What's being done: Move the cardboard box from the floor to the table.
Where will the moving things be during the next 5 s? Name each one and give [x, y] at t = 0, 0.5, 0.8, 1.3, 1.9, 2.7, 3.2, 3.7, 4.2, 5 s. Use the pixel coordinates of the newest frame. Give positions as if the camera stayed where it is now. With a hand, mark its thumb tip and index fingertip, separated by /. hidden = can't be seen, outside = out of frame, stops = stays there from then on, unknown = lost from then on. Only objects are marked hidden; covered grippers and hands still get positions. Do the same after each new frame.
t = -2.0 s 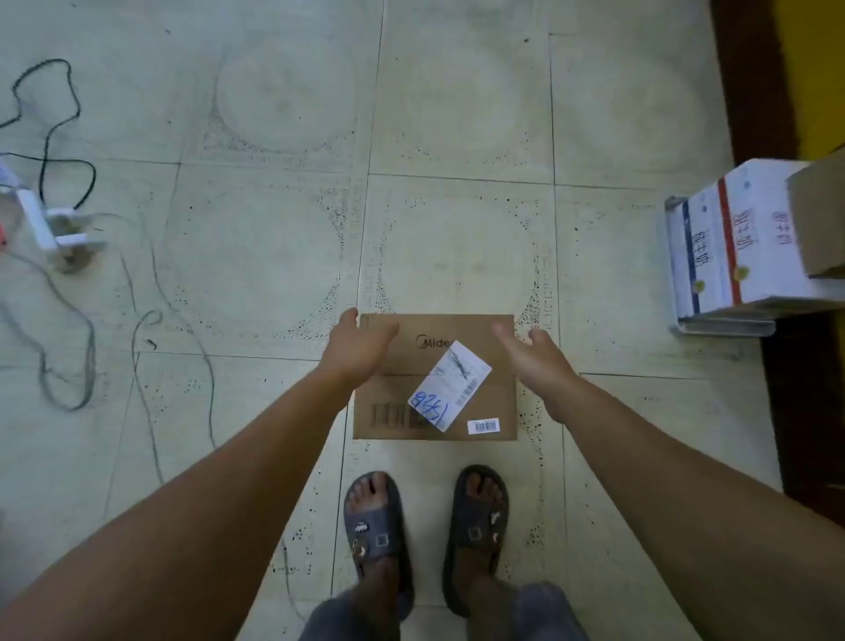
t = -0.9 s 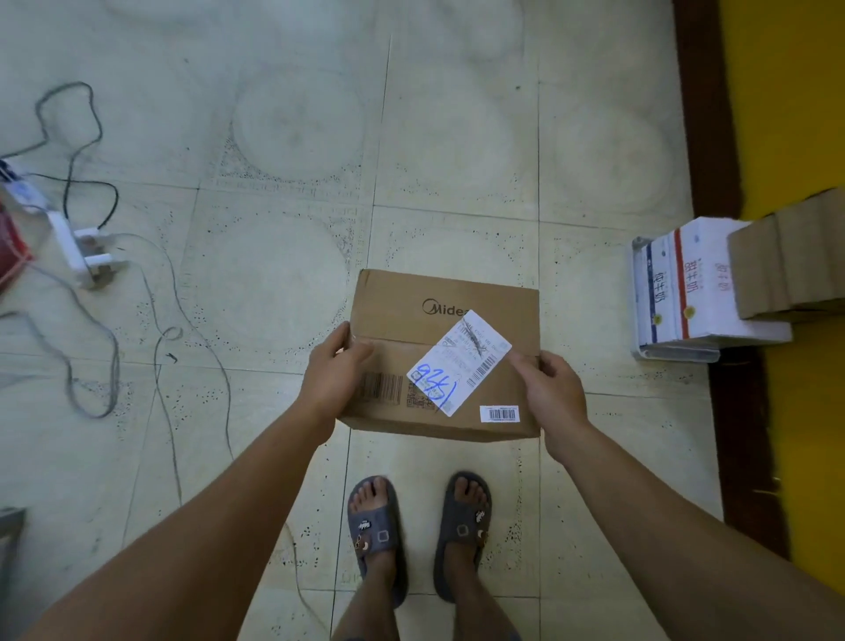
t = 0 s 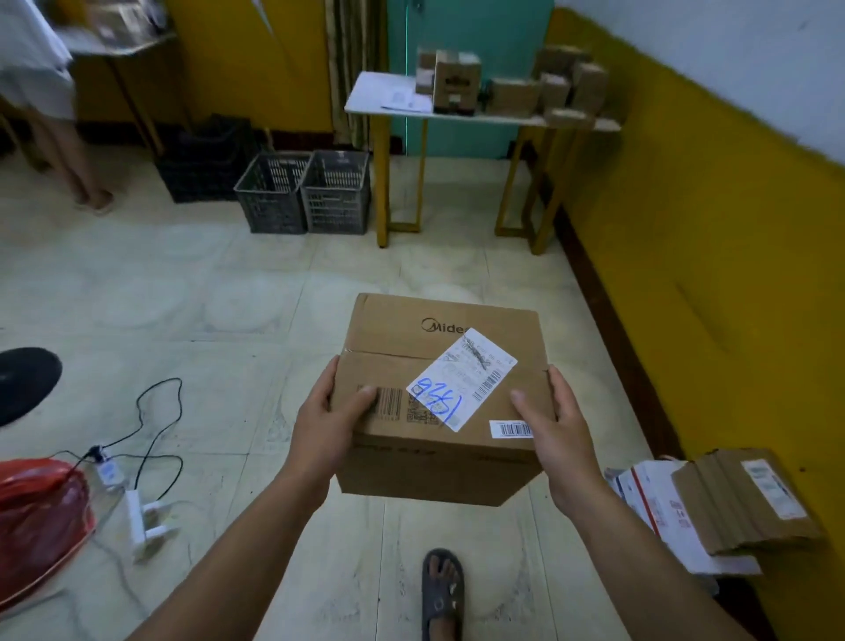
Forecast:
brown Midea cardboard box: [442, 394] [454, 223] [436, 168] [393, 83] [378, 25] [361, 5] [369, 21] stops
left hand: [370, 383]/[346, 347] [398, 214]/[379, 198] [389, 159]/[373, 147] [355, 76]/[343, 66] [347, 15]/[333, 8] [335, 6]/outside [345, 25]/[336, 16] [350, 29]/[339, 14] [371, 13]/[367, 8] [376, 17]/[369, 6]
right hand: [516, 386]/[548, 359] [509, 214]/[534, 198] [482, 158]/[504, 147] [428, 79]/[447, 72] [407, 21]/[423, 16] [384, 4]/outside [392, 25]/[406, 16] [392, 17]/[407, 20] [389, 23]/[409, 21] [388, 28]/[406, 21]

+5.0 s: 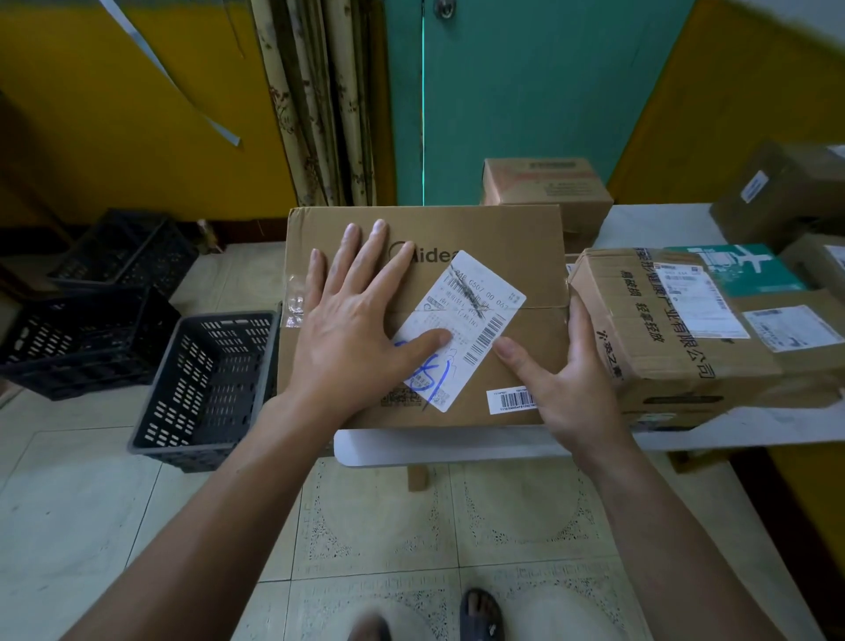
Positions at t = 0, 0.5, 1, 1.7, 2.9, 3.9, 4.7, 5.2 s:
left hand: [450, 327]/[405, 235] [448, 342]/[407, 234] [449, 351]/[405, 251] [439, 358]/[401, 270] [448, 385]/[404, 258] [425, 374]/[402, 266] [437, 377]/[396, 269] [429, 371]/[443, 336]

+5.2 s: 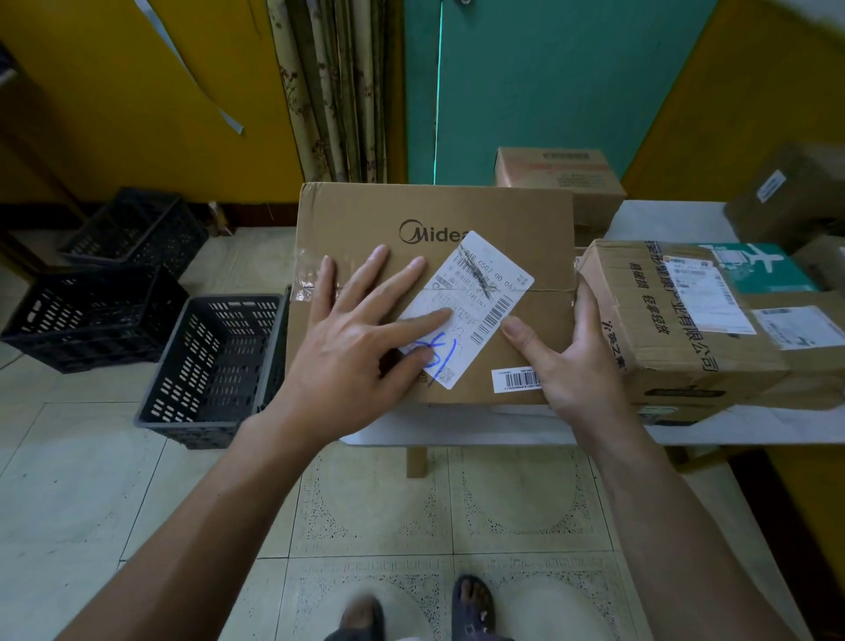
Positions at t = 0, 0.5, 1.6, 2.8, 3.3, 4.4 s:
brown Midea cardboard box: [433, 295] [433, 292] [322, 284] [228, 215] [269, 249] [325, 317]
left hand: [431, 347]/[447, 315] [418, 341]/[398, 277] [237, 312]/[178, 250] [174, 230]/[148, 204] [228, 258]/[215, 239] [300, 342]/[296, 310]
right hand: [503, 318]/[560, 259] [501, 314]/[556, 257] [395, 299]/[441, 251] [262, 216]/[293, 212] [279, 239]/[329, 257] [340, 319]/[357, 320]

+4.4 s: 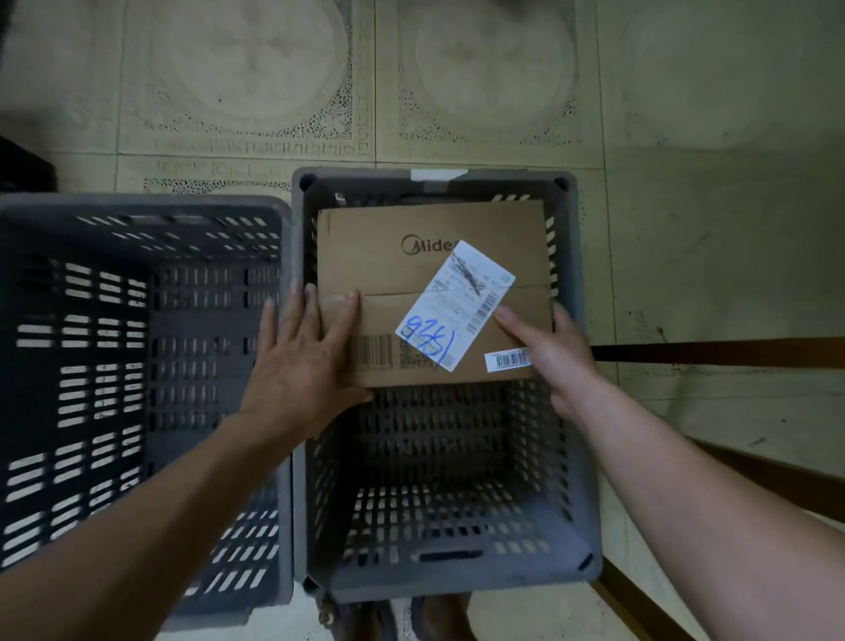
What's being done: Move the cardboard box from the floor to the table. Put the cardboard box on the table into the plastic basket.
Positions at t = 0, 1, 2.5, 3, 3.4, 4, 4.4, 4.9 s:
brown Midea cardboard box: [434, 293] [444, 273] [479, 363] [479, 363] [479, 363] [479, 363] hidden hidden
left hand: [378, 385]/[351, 278] [396, 359]/[373, 254] unknown
right hand: [492, 312]/[519, 294] [502, 287]/[535, 273] unknown

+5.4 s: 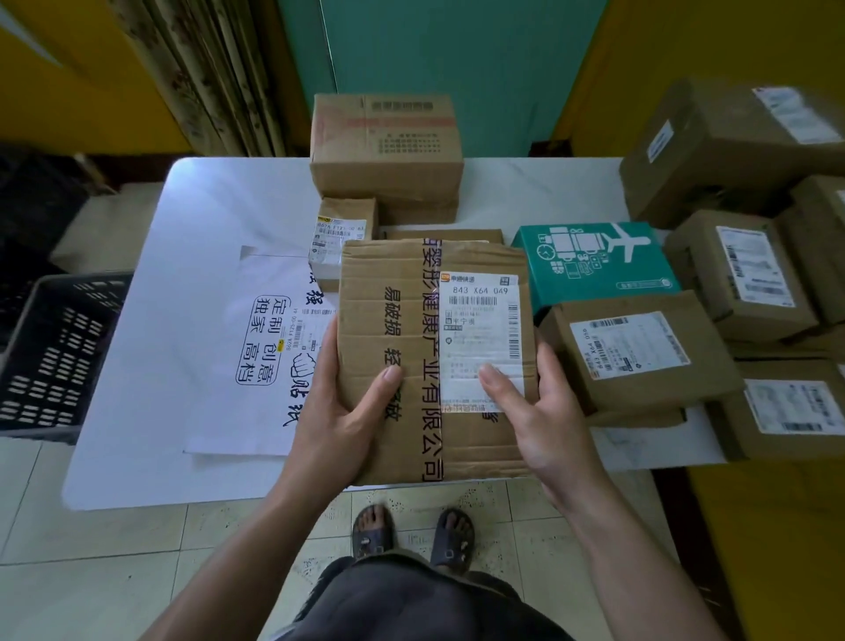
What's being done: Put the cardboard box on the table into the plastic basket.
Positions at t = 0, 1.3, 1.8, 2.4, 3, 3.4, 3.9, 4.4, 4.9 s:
left hand: [395, 373]/[352, 310] [417, 338]/[360, 269] [445, 378]/[362, 275] [443, 373]/[361, 271] [448, 378]/[360, 277] [444, 380]/[360, 279] [451, 379]/[360, 280] [446, 379]/[359, 278] [445, 375]/[360, 277]
right hand: [479, 364]/[496, 329] [478, 305]/[496, 305] [464, 318]/[498, 306] [471, 337]/[492, 312] [472, 349]/[494, 313] [474, 355]/[493, 316] [475, 356]/[493, 315] [490, 341]/[495, 311] [498, 341]/[500, 301]

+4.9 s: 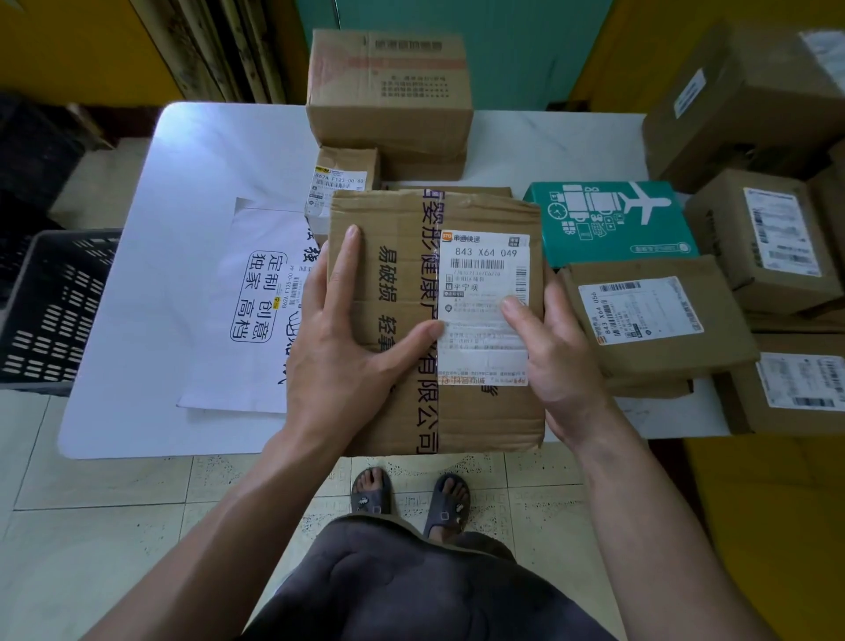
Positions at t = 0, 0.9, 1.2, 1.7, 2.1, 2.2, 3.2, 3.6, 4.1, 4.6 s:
taped cardboard box with large Chinese lettering: [437, 321] [437, 320] [437, 321] [437, 322] [437, 320] [437, 321] [436, 325] [435, 325] [437, 323] [429, 352]
left hand: [443, 329]/[354, 221] [443, 326]/[352, 218] [443, 327]/[352, 221] [441, 330]/[353, 221] [441, 328]/[354, 221] [441, 328]/[354, 221] [439, 334]/[348, 226] [441, 332]/[349, 224] [414, 325]/[319, 229] [382, 357]/[349, 283]
right hand: [502, 298]/[506, 257] [477, 335]/[506, 264] [471, 344]/[512, 262] [473, 360]/[521, 265] [474, 367]/[521, 267] [481, 368]/[523, 266] [492, 262]/[492, 266] [494, 292]/[499, 266] [472, 324]/[489, 301] [468, 351]/[485, 333]

